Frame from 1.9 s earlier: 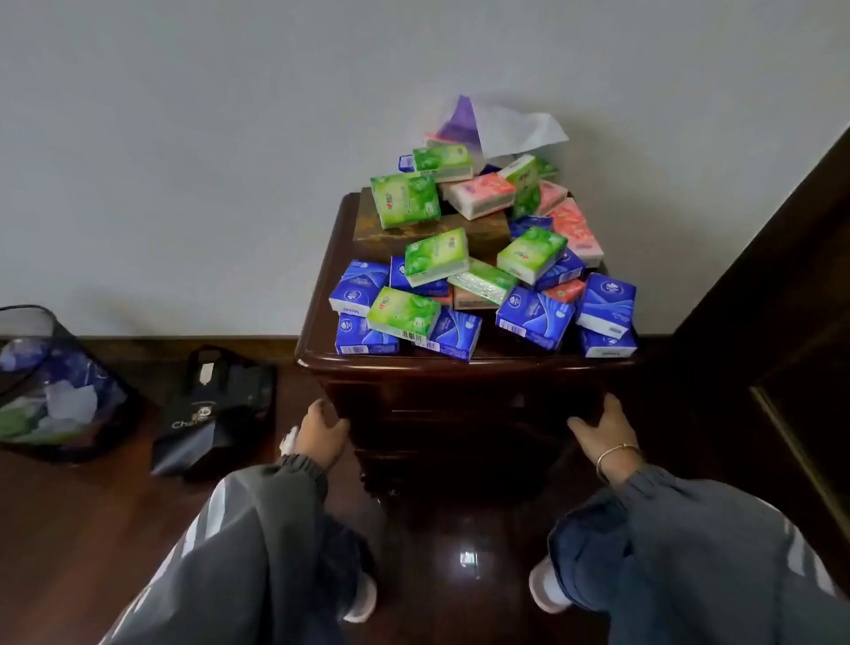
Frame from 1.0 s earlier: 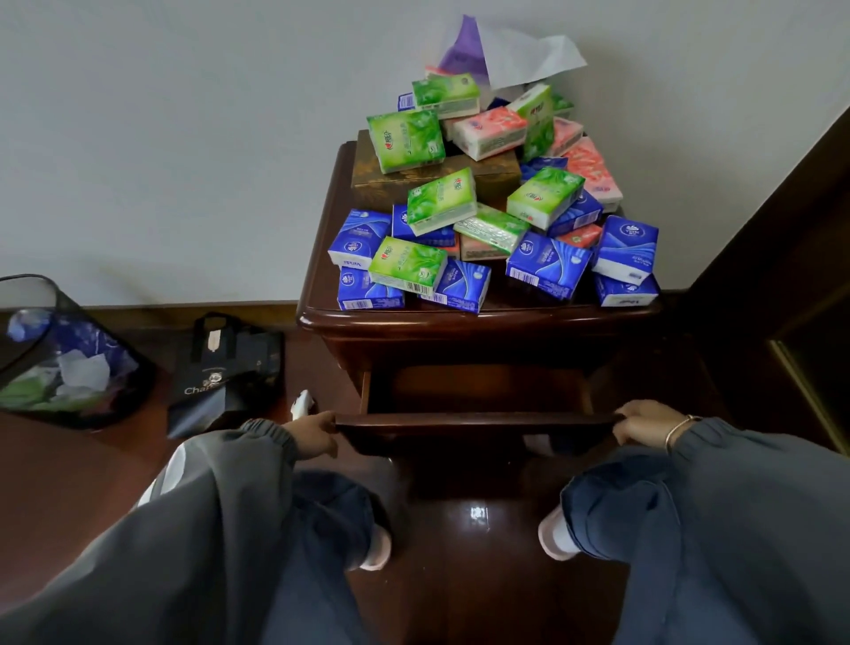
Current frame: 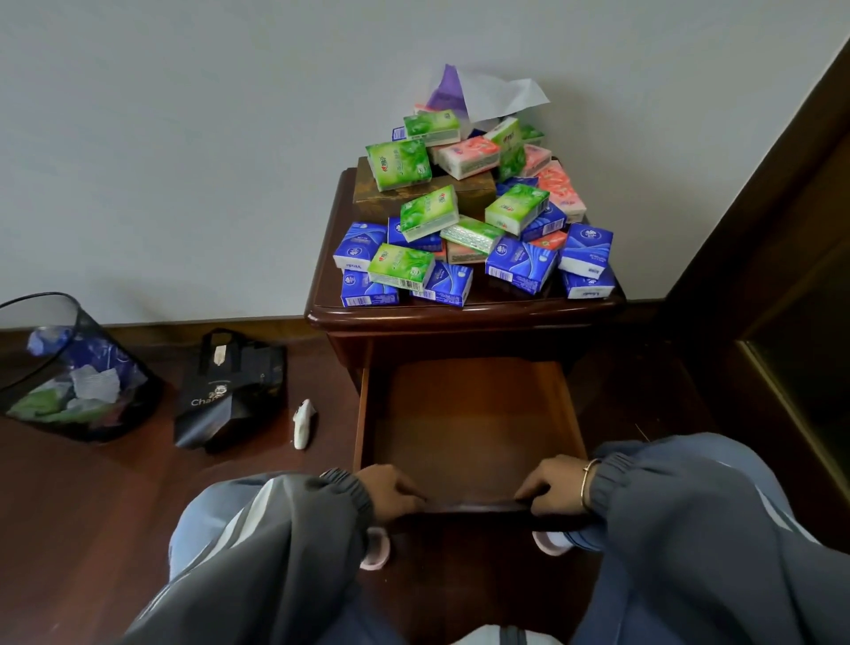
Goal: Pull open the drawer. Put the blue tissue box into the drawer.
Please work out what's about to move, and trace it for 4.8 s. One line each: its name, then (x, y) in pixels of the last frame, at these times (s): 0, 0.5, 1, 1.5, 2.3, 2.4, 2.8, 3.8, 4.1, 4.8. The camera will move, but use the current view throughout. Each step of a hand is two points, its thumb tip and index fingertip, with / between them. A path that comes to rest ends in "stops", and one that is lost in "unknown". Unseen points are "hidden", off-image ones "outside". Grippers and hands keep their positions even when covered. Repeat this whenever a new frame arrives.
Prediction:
wooden drawer: (467, 436) (468, 446) (476, 451) stops
pair of blue tissue packs: (587, 259) (587, 259) (587, 259) (584, 258) (588, 268) (588, 270) (594, 270) (600, 275) (497, 400) (406, 484)
pair of blue tissue packs: (521, 265) (521, 265) (521, 265) (535, 271) (537, 277) (538, 280) (538, 275) (457, 251) (348, 385) (319, 417)
left hand: (423, 501)/(420, 503) (428, 505)/(422, 505) (493, 300)/(496, 244) (518, 283)/(542, 232) (523, 276)/(556, 241) (524, 283)/(550, 243) (520, 283)/(548, 242) (486, 254)/(468, 227) (369, 378)/(362, 367) (330, 405)/(316, 400)
right hand: (531, 504)/(512, 494) (526, 511)/(511, 505) (594, 267)/(625, 229) (576, 285)/(592, 231) (573, 299)/(587, 238) (572, 301)/(585, 243) (572, 303)/(593, 247) (572, 307)/(609, 252) (493, 447)/(487, 370) (412, 513)/(405, 453)

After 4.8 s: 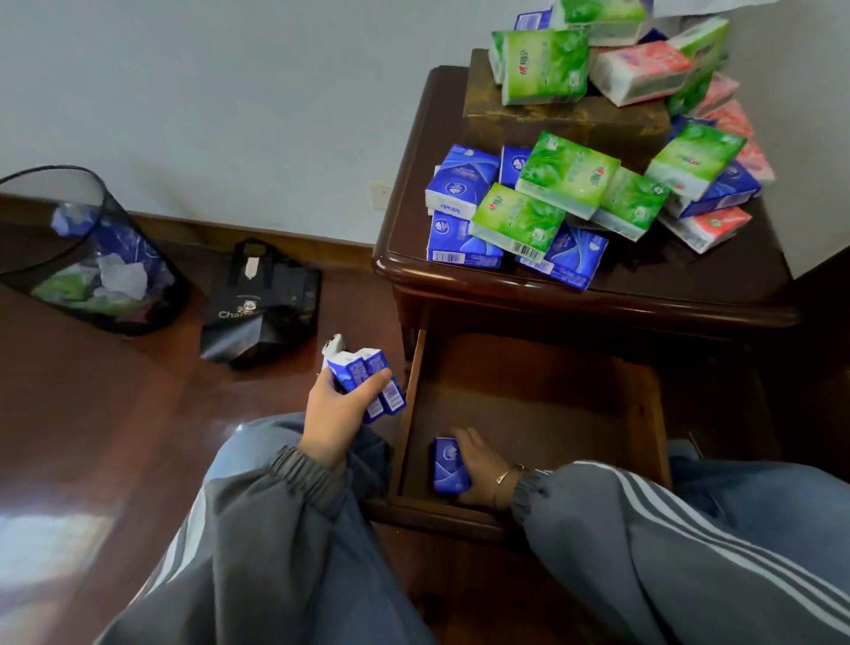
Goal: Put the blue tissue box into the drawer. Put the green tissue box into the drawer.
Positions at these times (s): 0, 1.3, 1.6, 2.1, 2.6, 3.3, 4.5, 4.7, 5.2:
pair of blue tissue packs: (450, 467) (425, 471) stops
pair of blue tissue packs: (368, 382) (423, 389) (442, 397) (493, 433) (476, 478) (463, 476) stops
green tissue pack: (567, 174) (567, 174) (567, 174) (567, 174) (567, 174) (567, 174) (570, 172) (591, 154) (683, 149)
green tissue pack: (515, 222) (515, 222) (515, 222) (515, 222) (515, 222) (515, 222) (518, 221) (519, 227) (552, 214)
left hand: (385, 373)/(367, 361) (429, 372)/(452, 377) (449, 381)/(472, 380) (412, 394)/(387, 397) (417, 419)/(422, 419) (419, 417)/(417, 418) (509, 249)/(514, 171) (511, 253)/(511, 180) (566, 241)/(541, 193)
right hand: (451, 497)/(449, 428) (465, 388)/(459, 383) (472, 405)/(448, 405) (497, 439)/(507, 440) (476, 475)/(478, 469) (469, 485)/(471, 470) (567, 211)/(592, 156) (582, 196)/(617, 145) (675, 199)/(683, 157)

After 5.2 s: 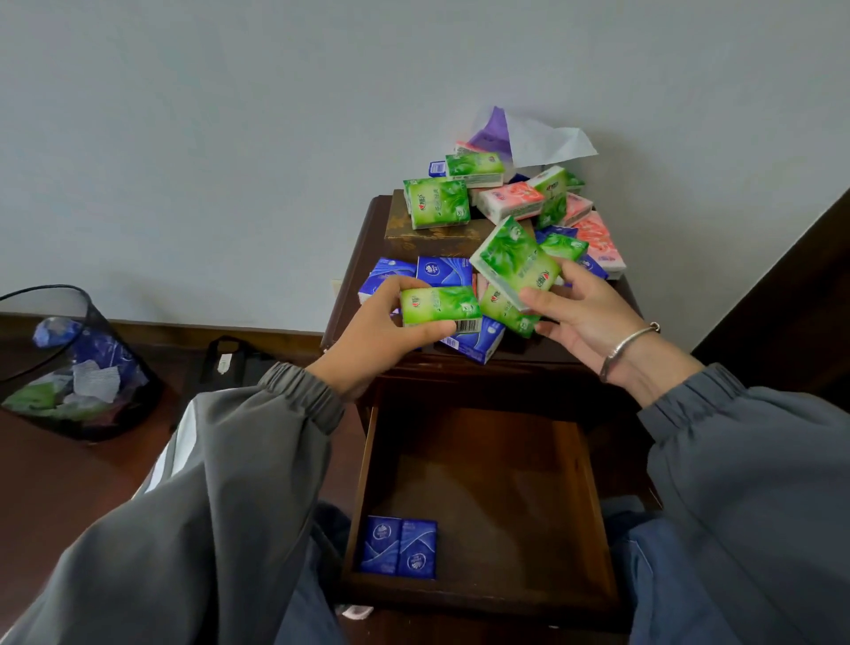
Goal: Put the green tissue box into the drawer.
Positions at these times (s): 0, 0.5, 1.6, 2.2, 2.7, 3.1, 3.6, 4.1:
pair of blue tissue packs: (384, 279) (384, 279) (384, 279) (390, 311) (373, 314) (375, 318) (370, 302) (475, 536)
green tissue pack: (514, 261) (503, 366) (396, 389) (307, 394) (307, 393) (307, 401) (288, 418) (356, 477)
green tissue pack: (440, 307) (452, 369) hidden hidden hidden hidden hidden hidden
left hand: (451, 325)/(433, 292) (461, 401)/(467, 347) (407, 382)/(421, 370) (308, 383)/(325, 372) (306, 380)/(325, 372) (309, 387)/(324, 379) (294, 406)/(304, 398) (371, 470)/(371, 462)
right hand: (518, 292)/(521, 264) (523, 343)/(504, 330) (434, 345)/(432, 342) (409, 306)/(355, 276) (360, 339)/(362, 289) (376, 340)/(381, 296) (355, 329)/(376, 273) (455, 544)/(479, 531)

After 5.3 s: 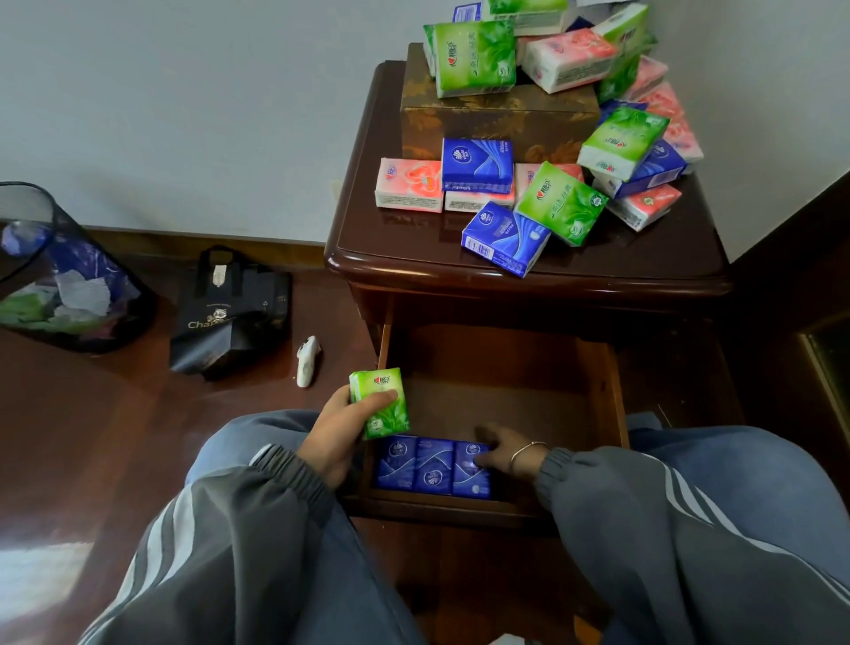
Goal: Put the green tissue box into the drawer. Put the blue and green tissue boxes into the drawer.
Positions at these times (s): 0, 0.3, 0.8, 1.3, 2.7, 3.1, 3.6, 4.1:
green tissue pack: (380, 403) (391, 407) (431, 416) (536, 451) (513, 475) stops
left hand: (396, 392)/(392, 386) (409, 400)/(402, 391) (440, 408)/(446, 409) (390, 406)/(362, 404) (391, 412)/(382, 403) (370, 290)/(358, 265) (470, 194)/(467, 147) (475, 189)/(461, 144)
right hand: (473, 463)/(478, 432) (467, 448)/(474, 441) (436, 426)/(444, 407) (534, 453)/(559, 450) (525, 438)/(525, 427) (641, 306)/(635, 287) (492, 284)/(497, 234) (509, 279)/(512, 240)

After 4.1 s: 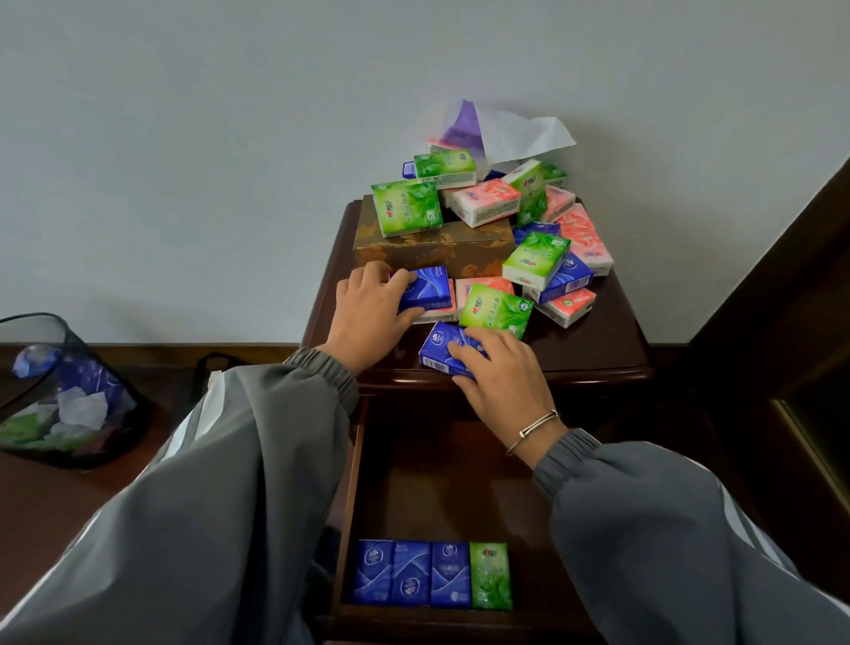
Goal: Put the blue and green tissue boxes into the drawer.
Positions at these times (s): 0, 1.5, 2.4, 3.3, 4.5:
green tissue pack: (497, 311) (497, 311) (497, 311) (497, 311) (478, 348)
green tissue pack: (537, 259) (537, 259) (527, 265) (501, 294) (480, 327)
blue tissue pack: (448, 348) (415, 363) (402, 361) (402, 364) (385, 378)
blue tissue pack: (424, 287) (403, 376) hidden hidden hidden
left hand: (421, 304)/(408, 269) (399, 390)/(402, 348) (396, 343)/(391, 332) (395, 347)/(390, 336) (377, 366)/(377, 349)
right hand: (456, 379)/(456, 345) (421, 382)/(417, 350) (551, 268)/(505, 225) (491, 337)/(513, 281) (481, 353)/(503, 303)

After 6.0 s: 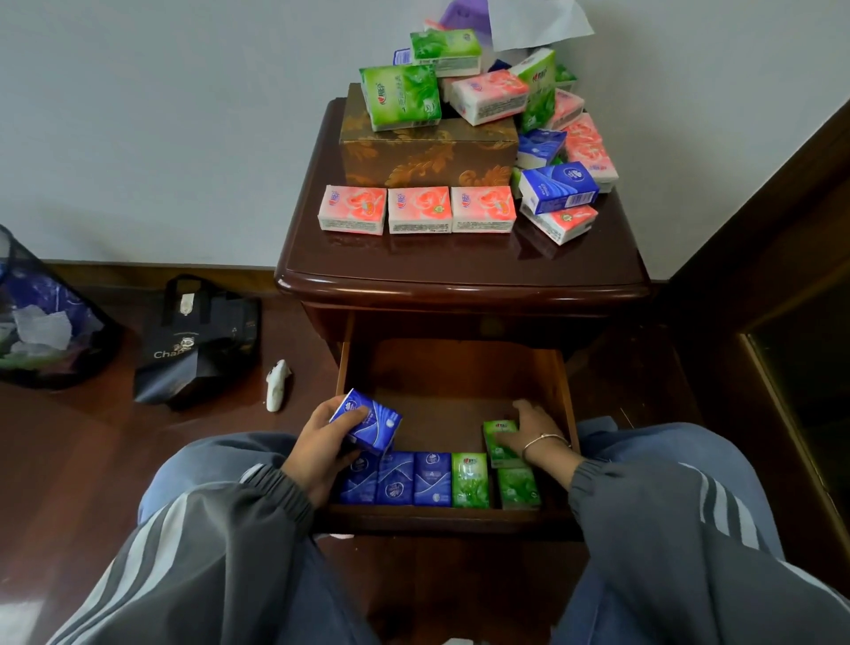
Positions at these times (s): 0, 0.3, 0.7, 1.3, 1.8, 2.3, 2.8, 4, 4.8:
green tissue pack: (502, 442) (502, 440) (519, 482) (505, 482) stops
blue tissue pack: (367, 420) (370, 418) (382, 414) (378, 418) (450, 436) (532, 453) (530, 462) (535, 421) (540, 465)
left hand: (365, 407)/(360, 398) (369, 404)/(364, 395) (382, 399)/(377, 389) (379, 404)/(372, 394) (455, 423)/(452, 409) (362, 417)/(338, 393) (365, 423)/(335, 399) (539, 413)/(526, 423) (539, 449)/(530, 447)
right hand: (494, 435)/(516, 403) (490, 443)/(505, 417) (510, 466)/(521, 462) (498, 465)/(516, 464) (441, 449)/(446, 429) (523, 467)/(552, 444) (525, 472)/(545, 449) (578, 459)/(576, 464) (575, 454)/(565, 458)

